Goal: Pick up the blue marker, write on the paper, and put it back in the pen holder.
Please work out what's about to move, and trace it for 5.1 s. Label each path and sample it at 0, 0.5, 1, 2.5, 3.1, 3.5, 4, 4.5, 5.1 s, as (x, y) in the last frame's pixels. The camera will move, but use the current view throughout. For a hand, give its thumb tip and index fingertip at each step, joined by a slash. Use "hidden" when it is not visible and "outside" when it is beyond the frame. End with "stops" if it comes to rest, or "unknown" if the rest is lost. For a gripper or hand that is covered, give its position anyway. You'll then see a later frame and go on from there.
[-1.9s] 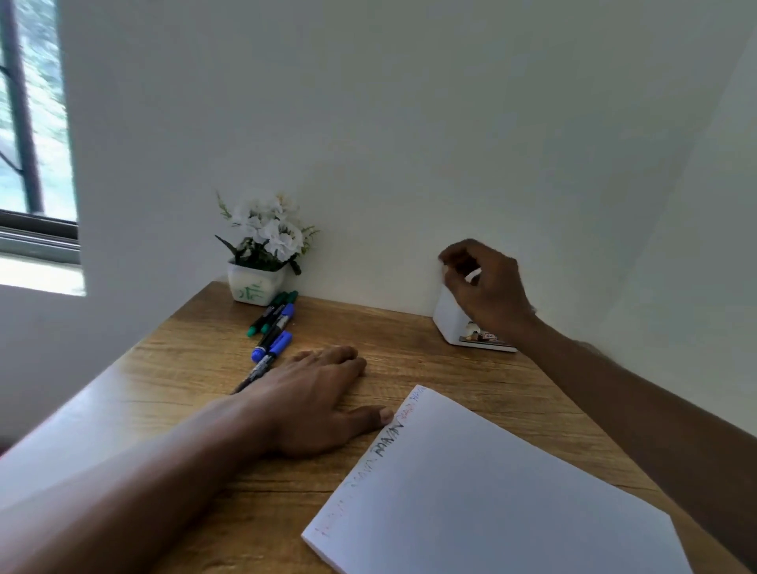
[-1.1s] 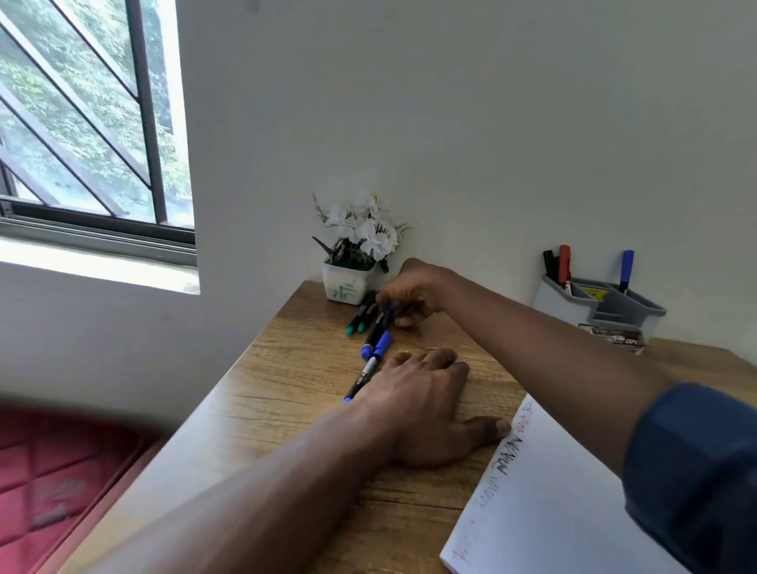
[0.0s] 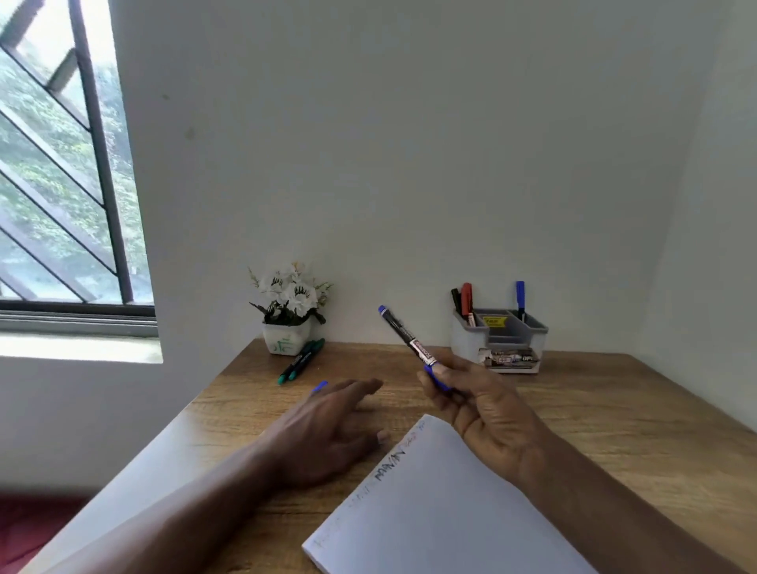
thick blue marker: (414, 347) (397, 362) (426, 383) (433, 444) (450, 437) (421, 435) stops
blue marker cap: (439, 379) (389, 413) (388, 407) hidden (356, 438) stops
white paper sheets: (447, 511) (447, 511) (447, 511) outside (528, 511) (510, 499) stops
left hand: (389, 431)/(385, 377) (403, 417)/(405, 395) (403, 405)/(406, 412) (386, 424)/(376, 403) (377, 460)/(363, 399) (370, 454)/(360, 395) stops
right hand: (431, 376)/(427, 362) (395, 400)/(399, 408) (436, 357)/(416, 372) (398, 432)/(394, 431) (421, 440)/(425, 425) (396, 433)/(387, 439) (389, 464)/(396, 468) (387, 466)/(402, 470) (389, 465)/(406, 470)

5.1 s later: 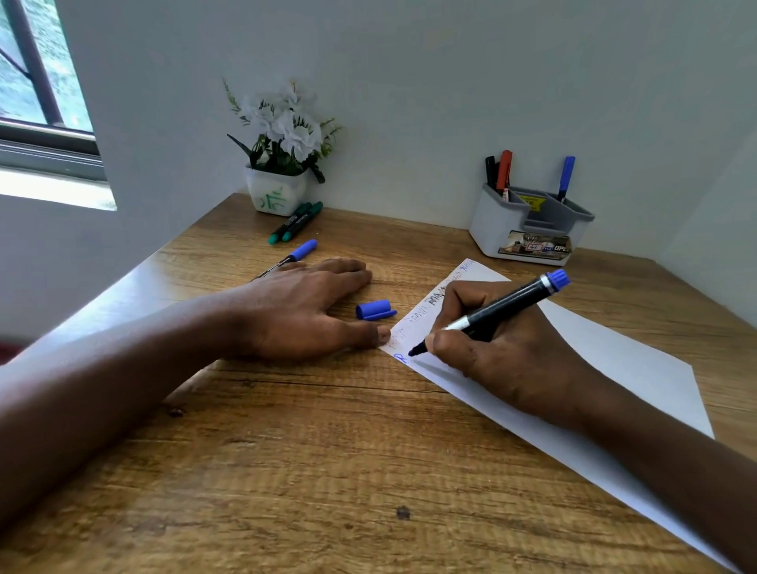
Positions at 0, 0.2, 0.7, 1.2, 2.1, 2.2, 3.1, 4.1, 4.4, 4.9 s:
thick blue marker: (491, 312) (482, 317) (486, 315) (492, 309) (492, 310) (491, 311) (492, 306) (477, 292) (482, 286) (487, 277)
blue marker cap: (375, 310) (375, 310) (375, 310) (375, 310) (375, 310) (375, 310) (375, 310) (394, 288) (407, 291) (415, 283)
left hand: (390, 326)/(378, 269) (391, 325)/(377, 270) (391, 325)/(378, 268) (390, 326)/(379, 269) (389, 325)/(380, 269) (390, 326)/(379, 268) (390, 322)/(380, 263) (398, 294)/(411, 283) (408, 298)/(413, 291) (416, 287)/(416, 282)
right hand: (425, 342)/(444, 349) (417, 345)/(435, 348) (425, 345)/(440, 347) (431, 330)/(446, 336) (429, 331)/(450, 338) (431, 333)/(448, 337) (427, 322)/(449, 333) (464, 282)/(443, 287) (468, 278)/(459, 291) (471, 271)/(448, 285)

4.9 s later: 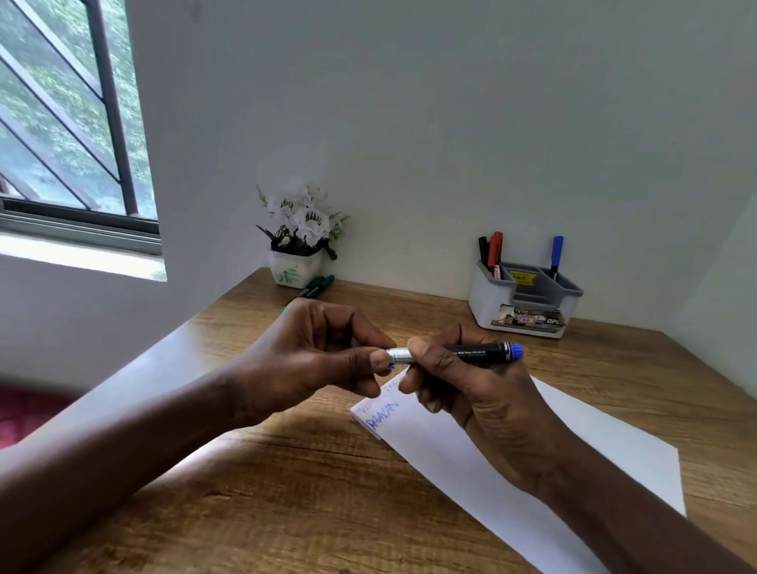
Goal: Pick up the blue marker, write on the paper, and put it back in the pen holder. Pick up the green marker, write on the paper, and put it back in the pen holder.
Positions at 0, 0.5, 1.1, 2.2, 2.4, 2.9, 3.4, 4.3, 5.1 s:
thick blue marker: (452, 354) (477, 327) (573, 222) (542, 260) stops
blue marker cap: (383, 359) (447, 290) (601, 182) (542, 249) stops
green marker: (321, 286) (321, 286) (321, 286) (321, 286) (321, 286) (312, 296) (330, 289) (417, 350) (430, 340)
green marker cap: (328, 281) (328, 281) (328, 281) (328, 281) (328, 281) (328, 268) (329, 255) (389, 336) (363, 351)
thin blue-capped pen: (281, 334) (281, 334) (281, 334) (281, 334) (281, 334) (281, 334) (265, 335) (262, 343) (262, 343)
left hand: (382, 362)/(385, 357) (372, 369)/(374, 322) (372, 380)/(371, 332) (376, 379)/(373, 331) (372, 381)/(369, 333) (373, 379)/(371, 334) (373, 379)/(368, 330) (373, 372)/(379, 316) (356, 357)/(359, 346)
right hand: (422, 352)/(411, 361) (491, 303)/(453, 295) (576, 211)/(624, 155) (519, 255)/(506, 235) (421, 275)/(411, 273) (316, 278)/(331, 283) (316, 284)/(326, 280) (404, 347)/(392, 331) (426, 330)/(406, 299)

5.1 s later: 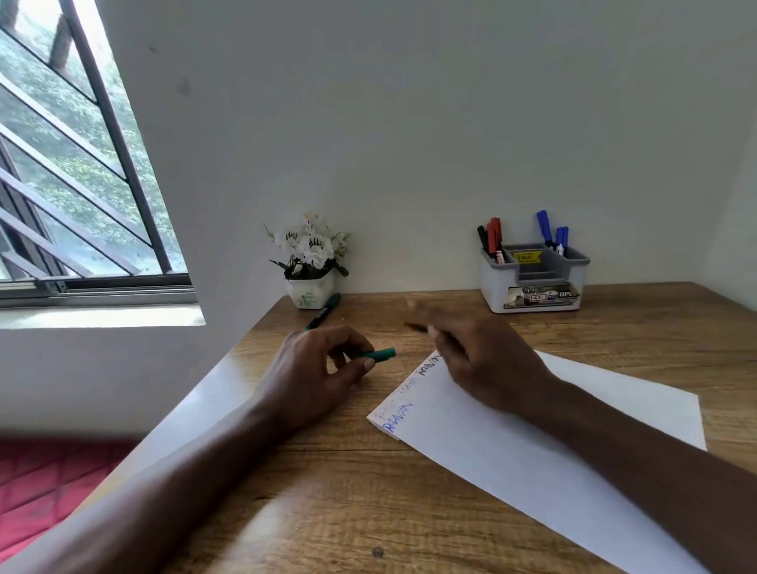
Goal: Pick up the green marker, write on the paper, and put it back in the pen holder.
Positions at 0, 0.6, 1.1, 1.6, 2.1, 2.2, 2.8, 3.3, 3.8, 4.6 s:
green marker: (435, 334) (450, 307) (455, 347) (437, 356) (432, 357) (430, 357) (434, 357) (437, 355) stops
green marker cap: (378, 355) (372, 370) stops
left hand: (372, 361)/(373, 351) (386, 389)/(362, 351) (390, 400)/(360, 344) (387, 400)/(363, 345) stops
right hand: (430, 326)/(407, 301) (442, 334)/(415, 320) (425, 327)/(407, 349) (411, 396)/(414, 394) (410, 392)/(419, 397) (409, 394)/(415, 398) (408, 393)/(416, 395) (412, 389)/(421, 393) (416, 381)/(426, 387) (414, 379)/(427, 386)

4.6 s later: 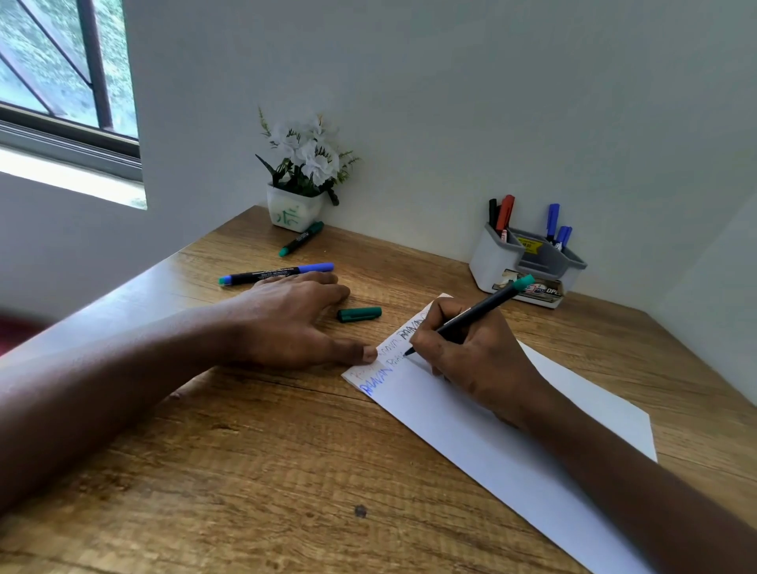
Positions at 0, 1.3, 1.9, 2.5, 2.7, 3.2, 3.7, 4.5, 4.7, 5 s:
green marker: (470, 315) (479, 308) (466, 314) (462, 298) (481, 286) (490, 270) (586, 212) (579, 228) (567, 235) hidden
green marker cap: (360, 314) (369, 314) (378, 310) (394, 301) (411, 293) (488, 235) (617, 168) (589, 212) (570, 226) hidden
left hand: (378, 349)/(354, 288) (365, 312)/(372, 301) (373, 311)/(383, 308) (377, 303)/(393, 293) (397, 288)/(395, 293) (379, 333)/(361, 271) (385, 333)/(376, 278) stops
right hand: (409, 335)/(423, 346) (442, 299)/(423, 293) (428, 305)/(416, 307) (431, 299)/(411, 301) (447, 274)/(424, 286) (442, 285)/(470, 233) (564, 234)/(606, 163) (569, 245)/(557, 241) (574, 251)/(554, 242) (535, 219)/(527, 205)

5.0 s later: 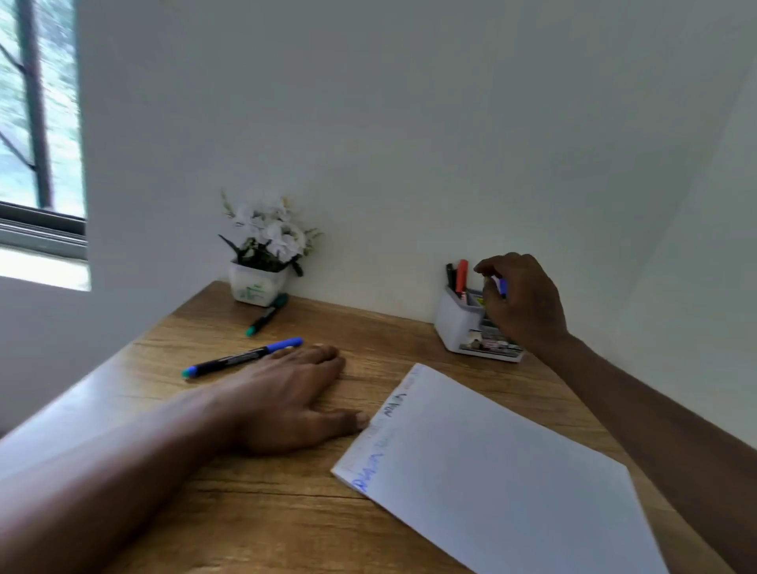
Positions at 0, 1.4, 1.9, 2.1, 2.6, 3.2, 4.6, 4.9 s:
green marker: (267, 315) (421, 329) (417, 360) (414, 362) (415, 359) (445, 362) (467, 394) (446, 374)
green marker cap: (279, 302) (371, 346) (373, 377) (371, 377) (364, 375) (337, 376) (338, 392) (338, 392)
left hand: (368, 415)/(352, 350) (380, 380)/(374, 302) (385, 390)/(404, 371) (383, 388)/(400, 369) (360, 384)/(394, 360) (342, 379)/(344, 364) (361, 433)/(322, 359) (366, 435)/(323, 357)
right hand: (491, 283)/(482, 271) (426, 308)/(400, 330) (400, 347)/(380, 367) (399, 347)/(380, 369) (402, 347)/(382, 367) (412, 347)/(414, 362) (413, 420)/(405, 417) (402, 403)/(409, 414)

